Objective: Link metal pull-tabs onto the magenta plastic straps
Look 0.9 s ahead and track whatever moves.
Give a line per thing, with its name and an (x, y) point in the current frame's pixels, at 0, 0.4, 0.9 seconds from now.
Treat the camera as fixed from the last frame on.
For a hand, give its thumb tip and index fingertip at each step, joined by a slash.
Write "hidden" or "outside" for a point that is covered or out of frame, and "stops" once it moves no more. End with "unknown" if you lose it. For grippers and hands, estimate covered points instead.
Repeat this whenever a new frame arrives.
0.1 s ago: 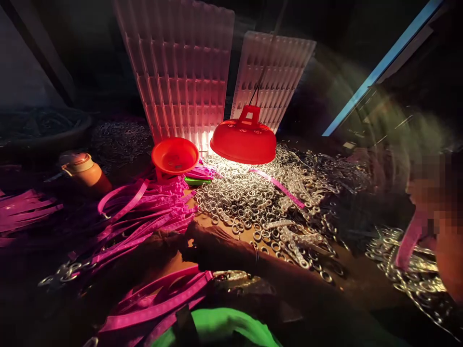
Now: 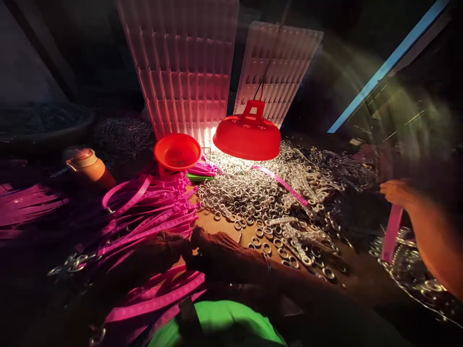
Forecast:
magenta plastic strap: hidden (200, 285) (196, 274)
metal pull-tab: hidden (201, 274) (193, 287)
left hand: (193, 235)/(190, 248) (197, 281)/(192, 307) (204, 284)/(202, 298)
right hand: (197, 263)/(192, 249) (202, 302)/(203, 288) (204, 291)/(205, 294)

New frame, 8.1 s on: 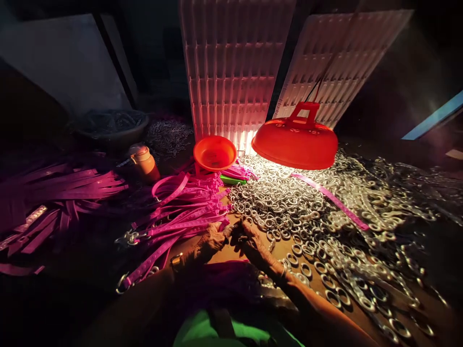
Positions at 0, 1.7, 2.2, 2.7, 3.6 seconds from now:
magenta plastic strap: hidden (223, 218) (222, 219) (222, 221) (239, 295)
metal pull-tab: (235, 225) (235, 216) (234, 216) (232, 216) (242, 283)
right hand: (236, 240)/(234, 230) (234, 217)/(234, 221) unknown

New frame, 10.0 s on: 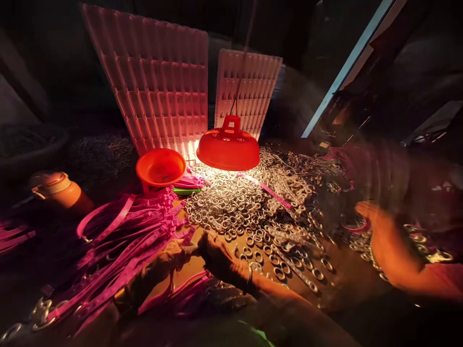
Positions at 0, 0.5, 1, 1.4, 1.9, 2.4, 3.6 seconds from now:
magenta plastic strap: hidden hidden (183, 262) (180, 274) (161, 278) (197, 306) (172, 328)
metal pull-tab: hidden (215, 226) (203, 226) (199, 233) (195, 237) hidden (189, 295)
right hand: (205, 254)/(202, 252) (203, 206)/(209, 209) (204, 226)/(202, 227) (197, 231)/(200, 234) (190, 250)/(190, 241) unknown

